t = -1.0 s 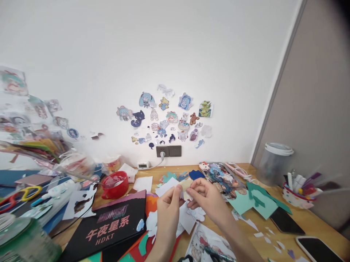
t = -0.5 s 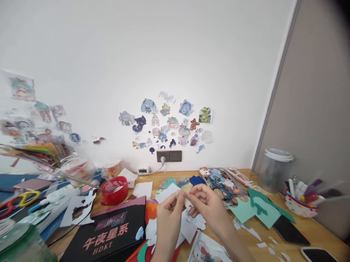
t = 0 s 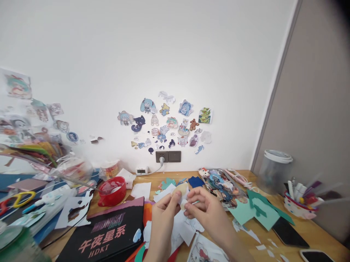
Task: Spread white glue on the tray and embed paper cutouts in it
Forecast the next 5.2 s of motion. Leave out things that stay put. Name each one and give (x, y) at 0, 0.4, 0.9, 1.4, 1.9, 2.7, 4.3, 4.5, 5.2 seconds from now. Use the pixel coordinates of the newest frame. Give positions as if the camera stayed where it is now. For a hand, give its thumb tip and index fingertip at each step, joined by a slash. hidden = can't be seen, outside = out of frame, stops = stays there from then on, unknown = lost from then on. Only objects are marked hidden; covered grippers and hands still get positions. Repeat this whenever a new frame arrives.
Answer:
small cream paper cutout: (183, 192) (181, 191) (183, 191) (183, 192) (185, 194) (239, 208) (283, 250) stops
Hello Kitty printed sheet: (208, 253) (208, 253) (208, 253) (208, 253) (208, 253) (208, 253) (208, 253) outside (209, 258)
left hand: (181, 191)/(184, 200) (180, 190)/(184, 192) (180, 191)/(185, 192) (182, 192)/(185, 196) (183, 194)/(183, 196) (195, 204)/(184, 187) unknown
right hand: (185, 202)/(189, 199) (186, 198)/(189, 199) (186, 195)/(193, 195) (185, 195)/(192, 196) (185, 196)/(190, 191) (241, 207)/(246, 214) (205, 221)/(206, 224) (199, 237)/(204, 235) (198, 238)/(203, 237)

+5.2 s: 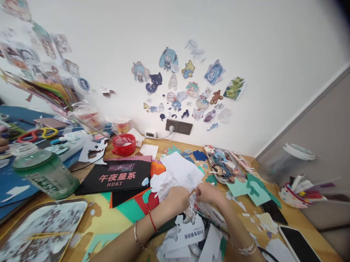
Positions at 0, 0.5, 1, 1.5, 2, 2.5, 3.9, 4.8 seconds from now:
Hello Kitty printed sheet: (202, 211) (198, 187) (195, 175) (184, 158) (195, 162) (199, 163) (197, 167) (294, 152)
left hand: (190, 202)/(186, 199) (186, 177)/(185, 178) (185, 167)/(183, 176) (169, 149)/(165, 159) (176, 151)/(172, 162) (177, 151)/(171, 163) (176, 150)/(169, 163) (171, 149)/(171, 151)
right hand: (195, 197)/(199, 197) (202, 174)/(202, 175) (207, 165)/(203, 160) (202, 168)/(198, 160) (186, 178)/(181, 178) (189, 185)/(188, 188) (220, 166)/(218, 161) (309, 174)/(305, 171)

